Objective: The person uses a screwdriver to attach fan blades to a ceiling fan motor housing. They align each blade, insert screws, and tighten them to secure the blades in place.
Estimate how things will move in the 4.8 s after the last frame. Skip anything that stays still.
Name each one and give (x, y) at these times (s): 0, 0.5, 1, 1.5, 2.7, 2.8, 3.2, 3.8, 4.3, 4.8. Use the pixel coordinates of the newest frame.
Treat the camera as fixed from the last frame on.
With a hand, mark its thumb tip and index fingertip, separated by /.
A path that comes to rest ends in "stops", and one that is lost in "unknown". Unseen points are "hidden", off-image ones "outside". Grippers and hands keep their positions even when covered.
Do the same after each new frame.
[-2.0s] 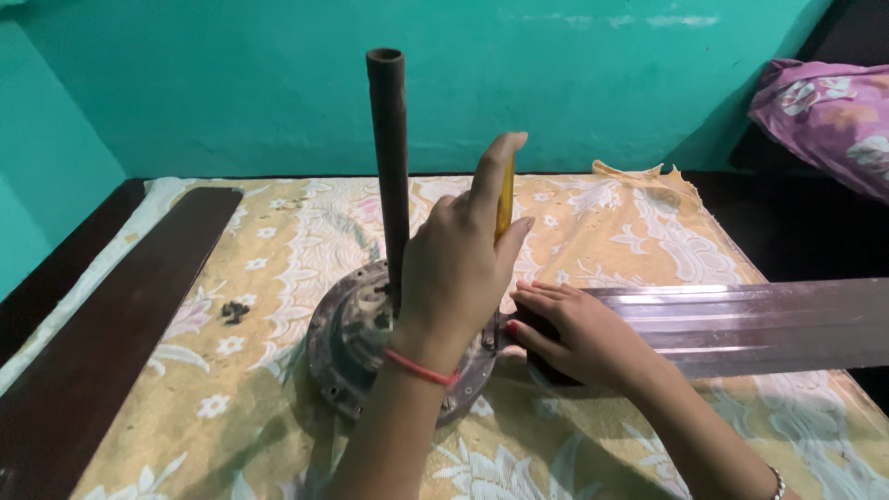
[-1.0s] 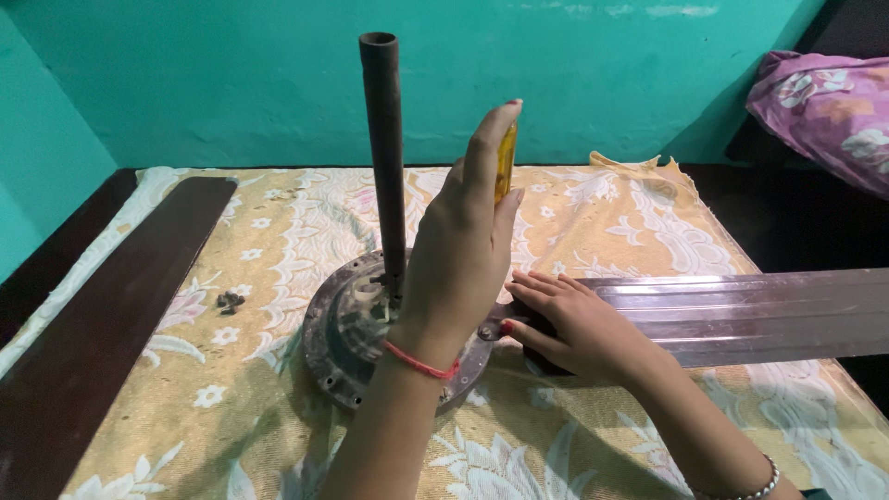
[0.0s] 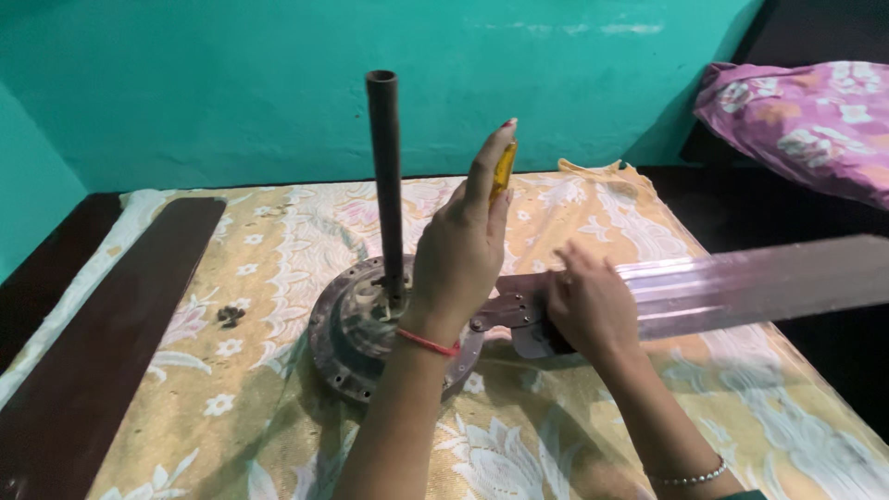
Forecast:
yellow-handled screwdriver: (501, 178) (494, 171) (497, 201) (479, 219) (492, 214) stops
left hand: (508, 193)/(503, 124) (498, 177)/(494, 117) (523, 167)/(518, 133) (463, 216)/(477, 194) (509, 165)/(497, 166) (523, 162)/(505, 143) (513, 144)/(514, 123) (520, 142)/(499, 142) (520, 136)/(511, 128) (514, 141)/(504, 136)
right hand: (550, 274)/(557, 252) (676, 297)/(685, 295) (557, 314)/(538, 313) (556, 310)/(521, 305) (554, 320)/(539, 321) stops

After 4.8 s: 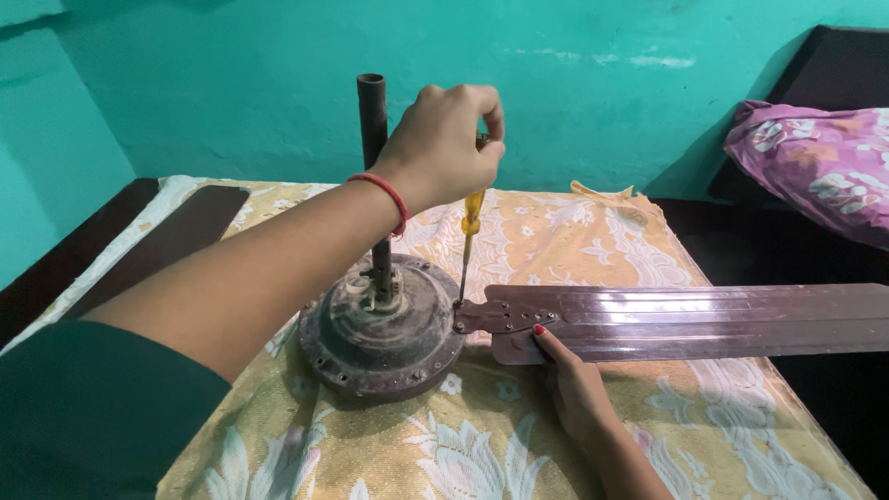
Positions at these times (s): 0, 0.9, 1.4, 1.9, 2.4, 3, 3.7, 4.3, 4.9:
yellow-handled screwdriver: (471, 217) (489, 218) (486, 212) (482, 215) (482, 215) (481, 218) stops
glossy maroon fan blade: (685, 322) (690, 325) (686, 322) (689, 324) (687, 323) (695, 321) (704, 319) (696, 324) (695, 321)
left hand: (496, 146)/(488, 140) (530, 165)/(525, 130) (521, 153)/(516, 130) (519, 165)/(502, 131) (518, 148)/(502, 131) (513, 145)/(503, 136) (508, 130)/(492, 130) (511, 134)/(498, 138) (499, 133)/(495, 131)
right hand: (543, 331)/(530, 336) (546, 333)/(534, 333) (544, 330)/(531, 333) (547, 332)/(534, 331) (547, 333)/(532, 333) (548, 342)/(531, 338) (559, 317)/(528, 328) (624, 315)/(574, 297) (531, 333)/(517, 336)

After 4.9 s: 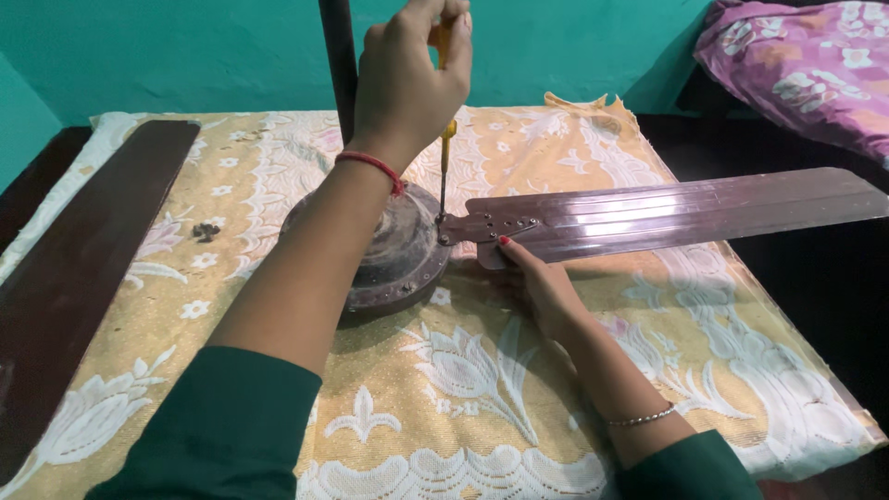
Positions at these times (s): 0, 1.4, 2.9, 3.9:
left hand: (468, 19)/(463, 18) (488, 18)/(481, 7) (484, 27)/(462, 16) (482, 32)/(455, 5)
right hand: (511, 244)/(497, 250) (457, 276)/(454, 219) (501, 299)/(471, 205) (496, 205)/(507, 205)

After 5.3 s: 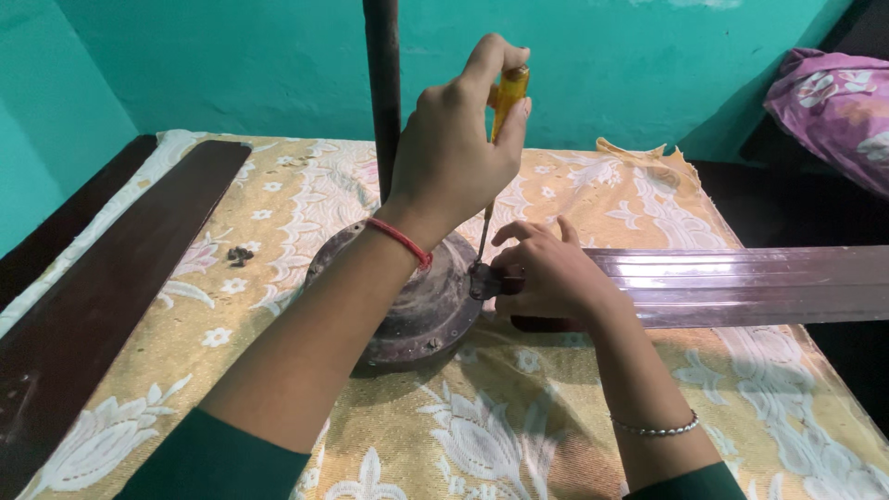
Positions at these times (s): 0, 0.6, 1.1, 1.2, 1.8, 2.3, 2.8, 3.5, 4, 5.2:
yellow-handled screwdriver: (500, 153) (500, 146) (502, 143) (504, 143) (519, 155) (503, 160) (430, 177) (413, 182) (436, 196) (422, 187)
glossy maroon fan blade: (715, 287) (714, 287) (713, 285) (716, 283) (718, 281) (713, 282) (707, 282) (687, 288) (705, 283) (691, 282)
left hand: (531, 98)/(519, 62) (537, 92)/(520, 67) (536, 97)/(529, 54) (538, 96)/(527, 63) (545, 135)/(533, 72) (527, 144)/(520, 82) (440, 158)/(411, 102) (426, 168)/(392, 104) (453, 200)/(424, 139) (438, 181)/(406, 119)
right hand: (501, 311)/(506, 280) (502, 307)/(492, 275) (542, 354)/(512, 251) (545, 351)/(507, 250) (543, 353)/(511, 246) (546, 356)/(506, 243) (477, 291)/(457, 256) (464, 293)/(460, 269) (488, 301)/(477, 268) (489, 318)/(468, 268)

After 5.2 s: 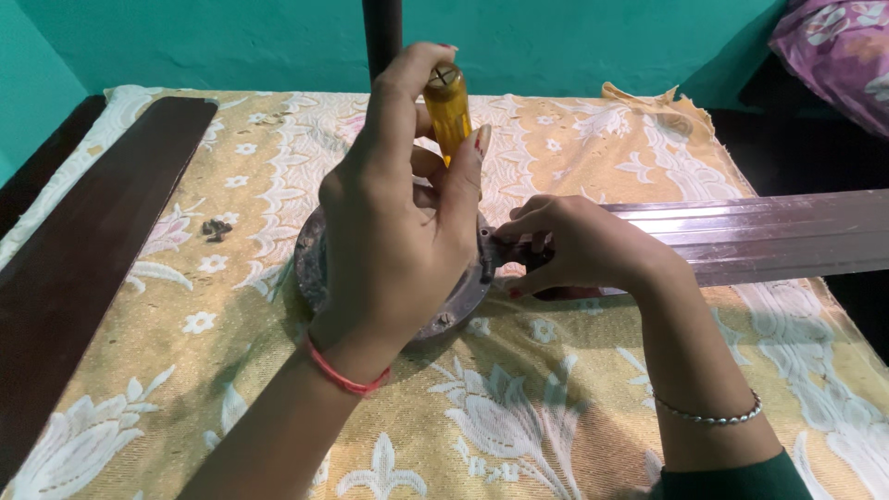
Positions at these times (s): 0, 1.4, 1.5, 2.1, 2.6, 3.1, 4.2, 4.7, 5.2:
yellow-handled screwdriver: (457, 146) (467, 159) (435, 149) (86, 144) outside (20, 228) (34, 187) (21, 147) (194, 181)
glossy maroon fan blade: (722, 243) (694, 243) (694, 243) (694, 243) (694, 243) (694, 243) (694, 243) (694, 243) (734, 241)
small dark metal screw: hidden hidden hidden hidden (171, 241) (203, 232) (202, 251) stops
left hand: (474, 139)/(439, 56) (490, 152)/(467, 73) (456, 135)/(429, 57) (89, 122)/(18, 112) outside outside outside outside (208, 129)/(187, 86)
right hand: (512, 292)/(485, 237) (563, 343)/(540, 311) (542, 349)/(535, 322) (273, 270)/(254, 246) (150, 246)/(146, 232) (193, 231)/(192, 217) (148, 242)/(153, 213) (377, 253)/(365, 236) (499, 282)/(500, 247)

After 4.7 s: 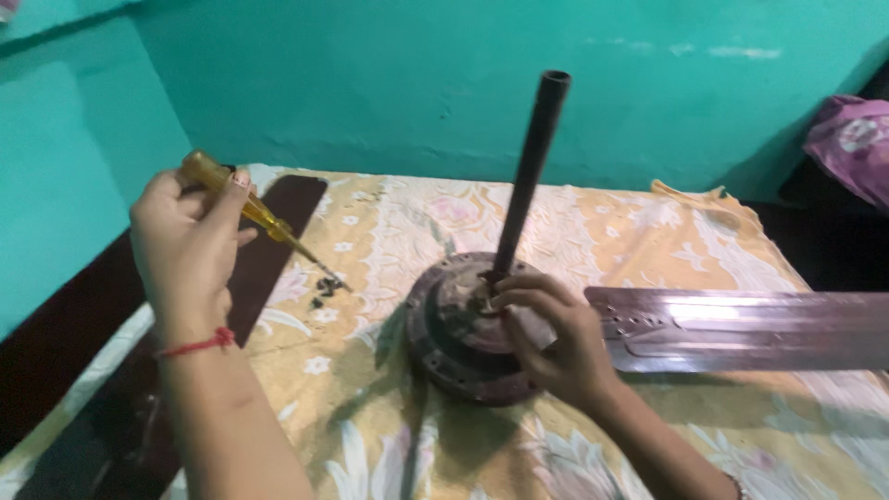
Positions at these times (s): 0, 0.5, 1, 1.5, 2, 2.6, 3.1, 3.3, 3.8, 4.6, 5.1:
yellow-handled screwdriver: (269, 222) (397, 254) (531, 230) (592, 258) (616, 263) (650, 239) (647, 207) (631, 219) (638, 224) (644, 216) (629, 218)
glossy maroon fan blade: (764, 331) (815, 332) (820, 327) (801, 316) (807, 304) (809, 292) (804, 291) (797, 297) (795, 296) (798, 298) (810, 295)
left hand: (243, 173)/(229, 172) (418, 221)/(401, 190) (534, 197)/(517, 176) (602, 245)/(585, 206) (634, 246)/(609, 209) (657, 243)/(691, 153) (650, 204)/(656, 115) (645, 214)/(660, 131) (654, 217)/(670, 134) (643, 218)/(678, 131) (638, 230)/(650, 137)
right hand: (506, 318)/(499, 303) (596, 352)/(596, 320) (593, 366)/(601, 311) (620, 351)/(596, 311) (629, 347)/(600, 308) (622, 352)/(604, 310) (603, 364)/(597, 311) (607, 357)/(598, 313) (595, 362)/(595, 311) (619, 361)/(601, 315) (609, 336)/(588, 310)

